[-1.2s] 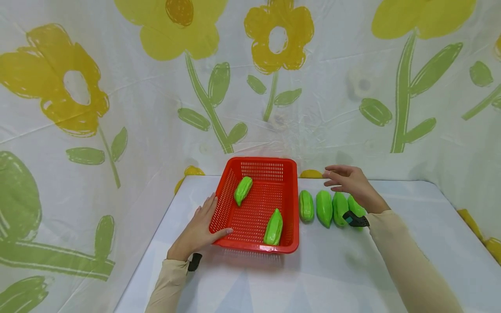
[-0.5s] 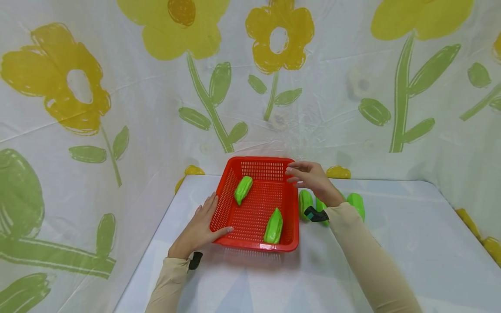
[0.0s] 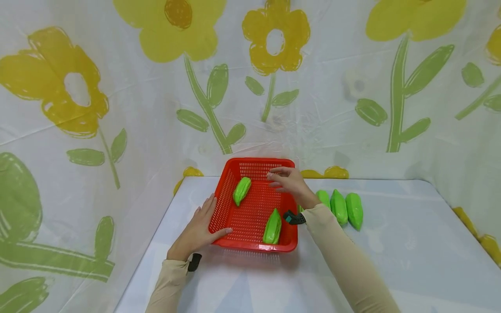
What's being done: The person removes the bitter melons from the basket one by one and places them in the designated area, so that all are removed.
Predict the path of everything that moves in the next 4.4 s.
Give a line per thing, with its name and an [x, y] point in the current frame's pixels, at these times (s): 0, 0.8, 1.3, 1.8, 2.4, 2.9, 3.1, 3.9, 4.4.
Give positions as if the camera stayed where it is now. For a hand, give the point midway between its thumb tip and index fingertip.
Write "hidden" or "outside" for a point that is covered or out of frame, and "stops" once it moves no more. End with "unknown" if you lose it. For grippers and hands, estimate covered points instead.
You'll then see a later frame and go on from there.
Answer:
right hand: [267, 174] [252, 182] [249, 185] [249, 187] [247, 189] [245, 191] [245, 191] [243, 193] [241, 193]

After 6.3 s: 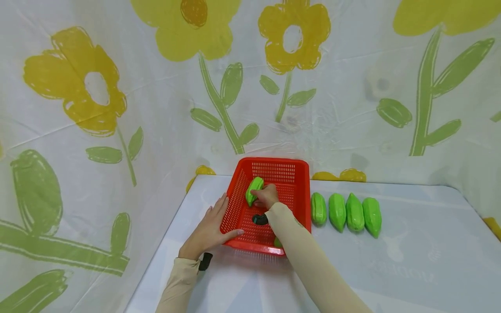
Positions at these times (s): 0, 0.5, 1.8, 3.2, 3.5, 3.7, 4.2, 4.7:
green bitter melon: [254, 190] [250, 189] [261, 180] [311, 180] [323, 181] [336, 182] [364, 186] [387, 194]
right hand: [253, 191] [250, 188] [265, 179] [317, 180] [331, 181] [344, 182] [373, 186] [397, 195]

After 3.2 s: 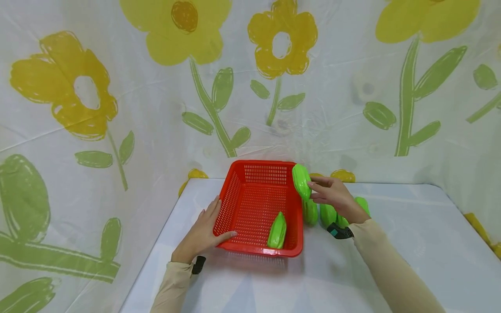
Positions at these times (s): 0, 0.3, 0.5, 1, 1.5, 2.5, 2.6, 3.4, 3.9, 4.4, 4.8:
green bitter melon: [301, 181] [314, 182] [326, 183] [352, 188] [374, 194] [383, 213] [383, 214] [380, 219] stops
right hand: [307, 181] [321, 181] [333, 182] [361, 186] [384, 194] [395, 213] [394, 213] [392, 218] [389, 218] [388, 219] [395, 217]

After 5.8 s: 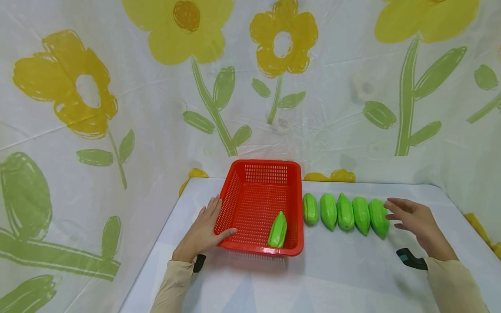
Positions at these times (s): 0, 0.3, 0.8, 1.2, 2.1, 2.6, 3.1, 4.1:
right hand: [388, 201] [378, 196] [355, 190] [329, 192] [279, 196] [271, 200] [270, 206] [271, 226]

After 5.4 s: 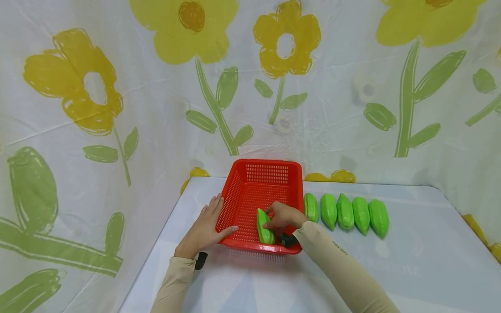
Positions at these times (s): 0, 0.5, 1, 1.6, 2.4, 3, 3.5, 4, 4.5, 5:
green bitter melon: [265, 227] [261, 223] [257, 218] [257, 213] [265, 206] [280, 201] [296, 197] [313, 196] [333, 195] [356, 194]
right hand: [261, 223] [260, 219] [257, 213] [257, 208] [267, 202] [284, 195] [300, 191] [319, 190] [340, 189] [364, 189]

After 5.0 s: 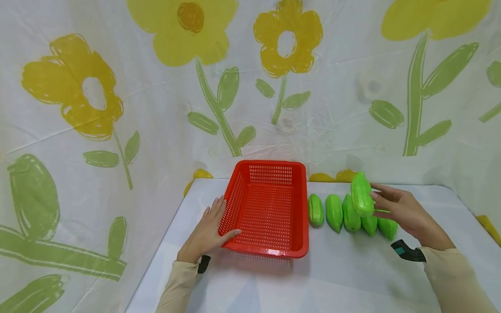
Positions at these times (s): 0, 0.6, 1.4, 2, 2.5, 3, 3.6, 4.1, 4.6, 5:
green bitter melon: [362, 196] [389, 195] [410, 202] [413, 208] [413, 212] [411, 217] [409, 220] stops
right hand: [371, 190] [400, 192] [420, 202] [429, 206] [426, 210] [425, 215] [422, 217] [420, 220] stops

